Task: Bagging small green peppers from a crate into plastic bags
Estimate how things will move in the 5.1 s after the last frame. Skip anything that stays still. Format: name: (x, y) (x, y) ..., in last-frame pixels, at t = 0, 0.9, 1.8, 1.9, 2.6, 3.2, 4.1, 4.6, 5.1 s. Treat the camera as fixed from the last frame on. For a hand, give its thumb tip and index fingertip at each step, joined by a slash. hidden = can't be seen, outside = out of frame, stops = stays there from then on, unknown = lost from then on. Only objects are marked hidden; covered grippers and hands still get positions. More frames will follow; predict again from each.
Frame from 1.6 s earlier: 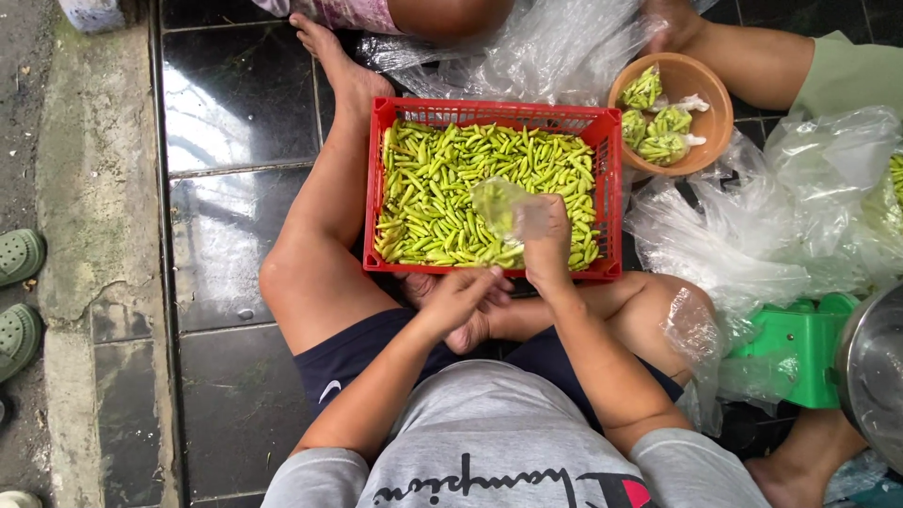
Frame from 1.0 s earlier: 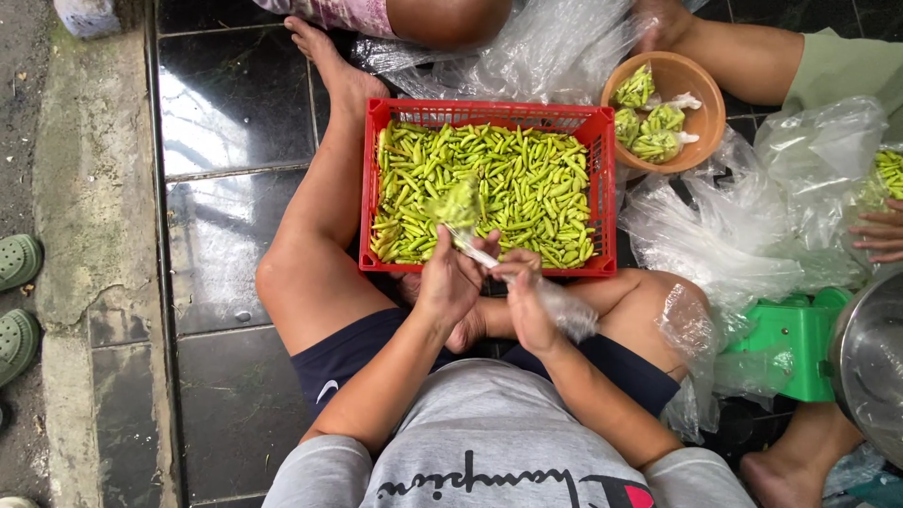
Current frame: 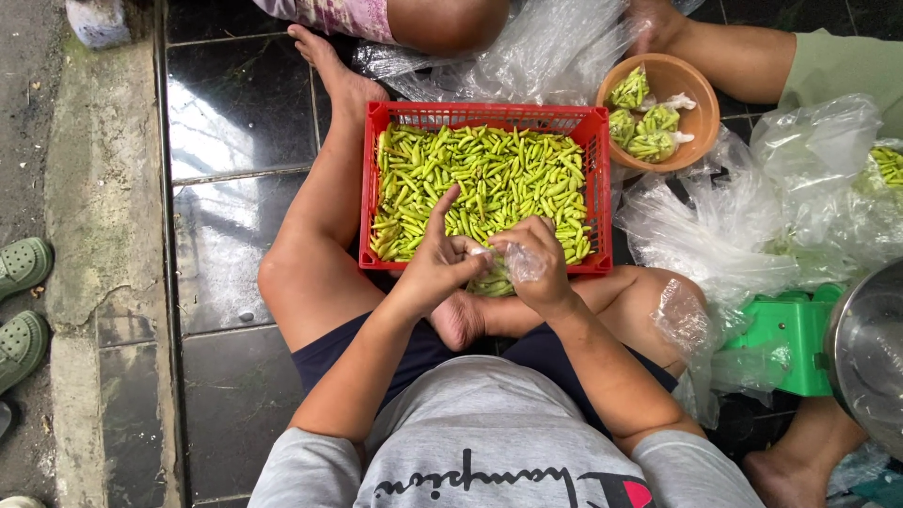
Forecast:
small clear bag of green peppers: (494, 274) (500, 272) (503, 256) (503, 259) (508, 284) (657, 113) stops
small clear plastic bag: (683, 315) (683, 315) (683, 315) (683, 315) (683, 315) (683, 315) (551, 277) (487, 220) (488, 248)
left hand: (487, 262)/(455, 192) (483, 245)/(454, 210) (501, 267)/(503, 229) (503, 270)/(502, 231) (518, 277)/(521, 237) (471, 306)/(473, 283) (549, 345)/(539, 284) (474, 240)/(475, 247) (504, 262)/(498, 262)
right hand: (485, 255)/(490, 241) (498, 264)/(492, 255) (506, 254)/(510, 254) (506, 256)/(514, 255) (510, 303)/(501, 262) (670, 197)/(676, 186) (571, 204)/(594, 214) (495, 273)/(495, 248) (519, 228)/(517, 233)

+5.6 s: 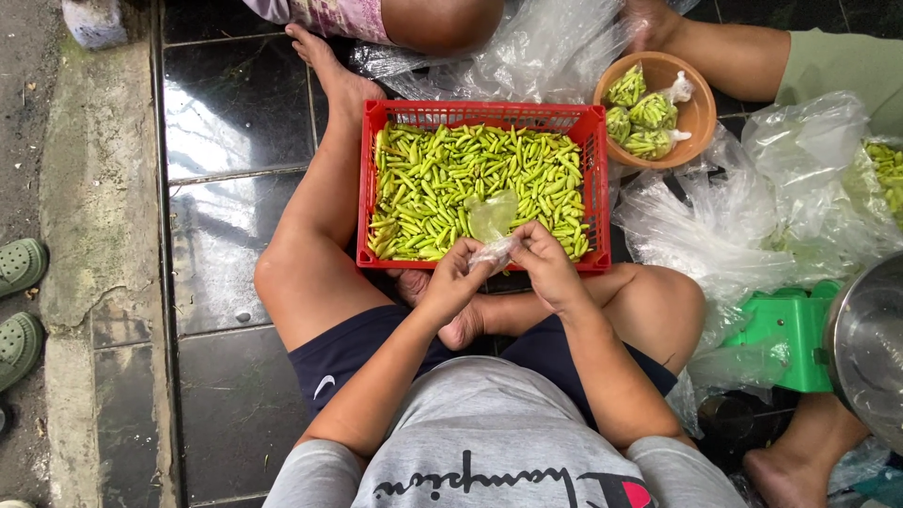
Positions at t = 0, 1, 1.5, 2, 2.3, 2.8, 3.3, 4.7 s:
small clear plastic bag: (492, 231) (483, 244) (491, 254) (492, 252) (496, 244) (439, 214) (390, 193) (463, 205)
left hand: (493, 263)/(485, 252) (462, 253)/(456, 233) (484, 253)/(482, 242) (480, 246)/(478, 243) (492, 249)/(487, 244) (461, 223)/(427, 181) (420, 189)/(363, 167) (487, 220)/(453, 171)
right hand: (509, 242)/(512, 236) (476, 276)/(497, 235) (503, 258)/(512, 226) (501, 264)/(510, 215) (503, 260)/(496, 253) (484, 200)/(465, 192) (417, 246)/(428, 200) (501, 171)/(513, 151)

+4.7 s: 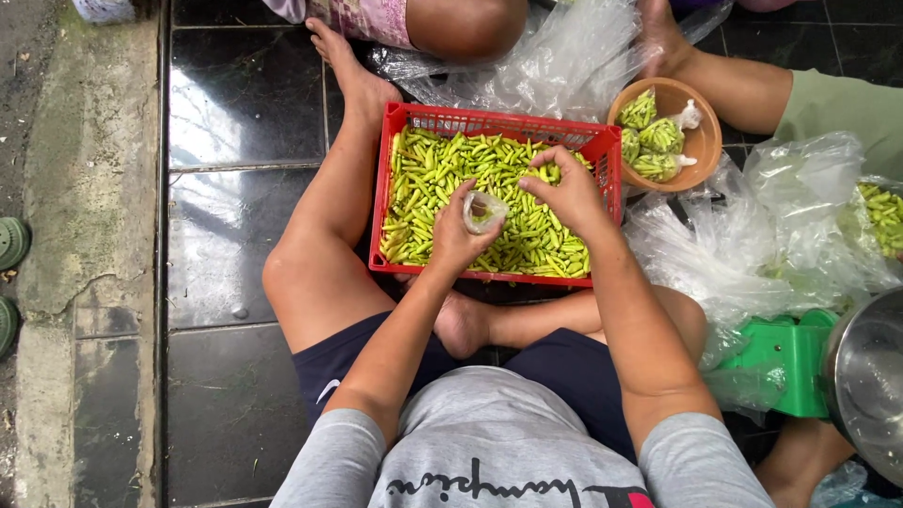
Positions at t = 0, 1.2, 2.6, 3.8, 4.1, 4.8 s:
left hand: (502, 229)/(472, 178) (495, 220)/(457, 178) (497, 222)/(470, 188) (497, 226)/(474, 190) (491, 227)/(469, 189) (467, 217)/(461, 199)
right hand: (521, 181)/(534, 162) (504, 192)/(500, 185) (507, 240)/(505, 217) (488, 205)/(483, 209) (489, 192)/(479, 189) (486, 217)/(487, 207)

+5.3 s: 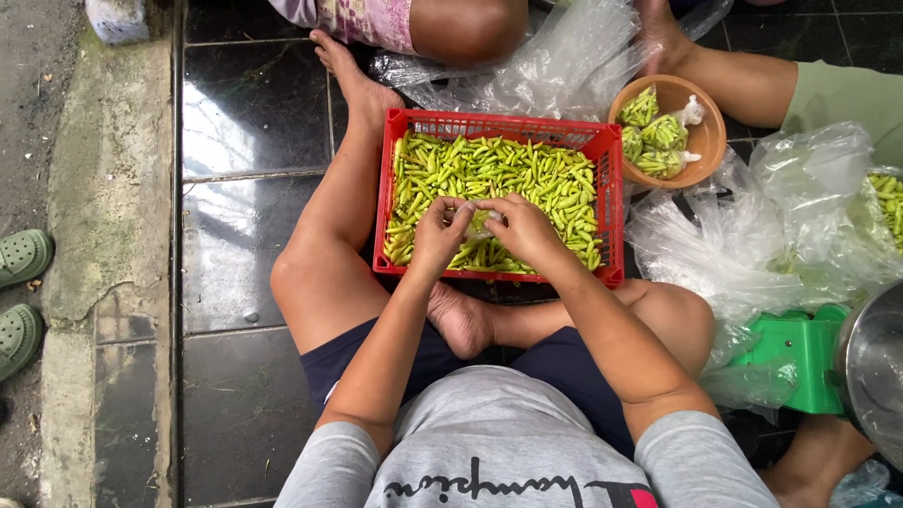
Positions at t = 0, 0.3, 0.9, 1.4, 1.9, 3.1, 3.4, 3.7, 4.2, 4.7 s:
left hand: (474, 206)/(468, 207) (466, 207)/(467, 203) (475, 214)/(471, 213) (471, 212)/(466, 204) (471, 198)/(469, 196) (473, 193)/(470, 191) (468, 192)/(467, 191) (465, 190)/(463, 190) stops
right hand: (488, 222)/(479, 203) (496, 224)/(490, 221) (529, 195)/(526, 185) (493, 260)/(497, 235) (492, 257)/(490, 232) (531, 209)/(530, 183) (495, 213)/(485, 190) (500, 213)/(480, 206) (490, 206)/(484, 201) (489, 204)/(475, 190)

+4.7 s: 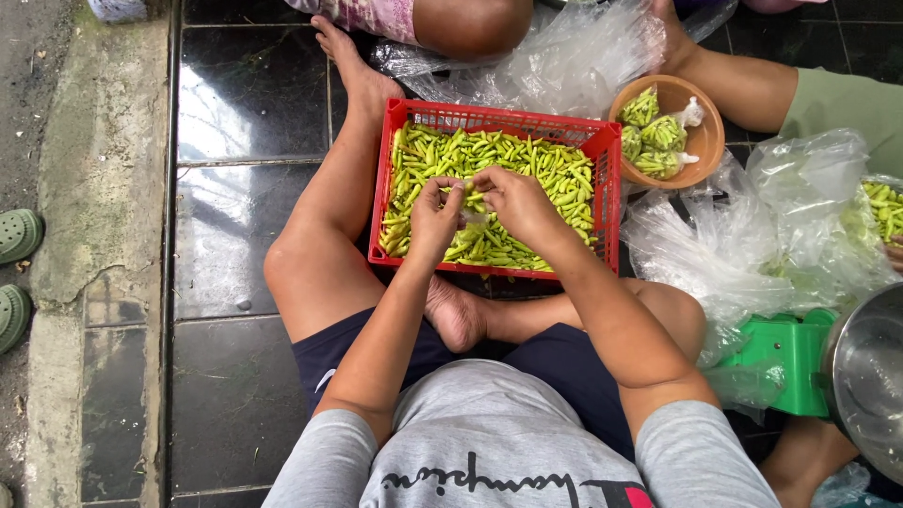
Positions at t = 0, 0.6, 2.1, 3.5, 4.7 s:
small clear plastic bag: (474, 205) (479, 205) (494, 220) (500, 248) (505, 282)
left hand: (459, 186)/(459, 184) (465, 179)/(465, 173) (488, 232)/(469, 206) (507, 260)/(492, 187) (517, 269)/(528, 255)
right hand: (487, 198)/(473, 183) (498, 190)/(503, 177) (527, 184)/(514, 195) (501, 232)/(500, 232) (518, 259)/(520, 253)

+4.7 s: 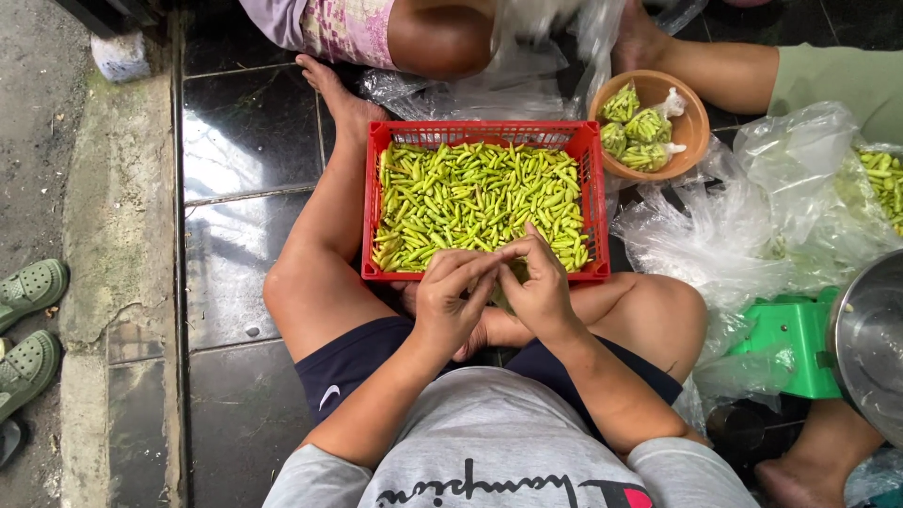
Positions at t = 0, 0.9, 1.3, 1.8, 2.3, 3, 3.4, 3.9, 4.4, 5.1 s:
small clear plastic bag: (498, 286) (510, 293) (525, 286) (638, 131) stops
empty clear plastic bag: hidden hidden hidden hidden hidden (529, 217) (486, 206) (473, 207) (498, 251) (495, 240)
bunch of clear plastic bags: hidden hidden (690, 226) (690, 226) (683, 200) (601, 167) (683, 181) (685, 231) stops
left hand: (495, 270)/(502, 255) (508, 277)/(497, 230) (523, 299)/(517, 265) (502, 294)/(494, 252) (418, 336)/(419, 321) (489, 260)/(501, 255) (458, 250)/(440, 267) (495, 249)/(480, 266) (477, 252)/(478, 260) (498, 276)/(493, 270)
right hand: (500, 262)/(500, 255) (512, 308)/(504, 254) (529, 299)/(520, 269) (661, 165)/(711, 146) (657, 205)/(664, 206) (609, 160)/(629, 134) (694, 188)/(728, 164) (497, 258)/(494, 240) (525, 247)/(519, 260) (518, 259)/(518, 259)

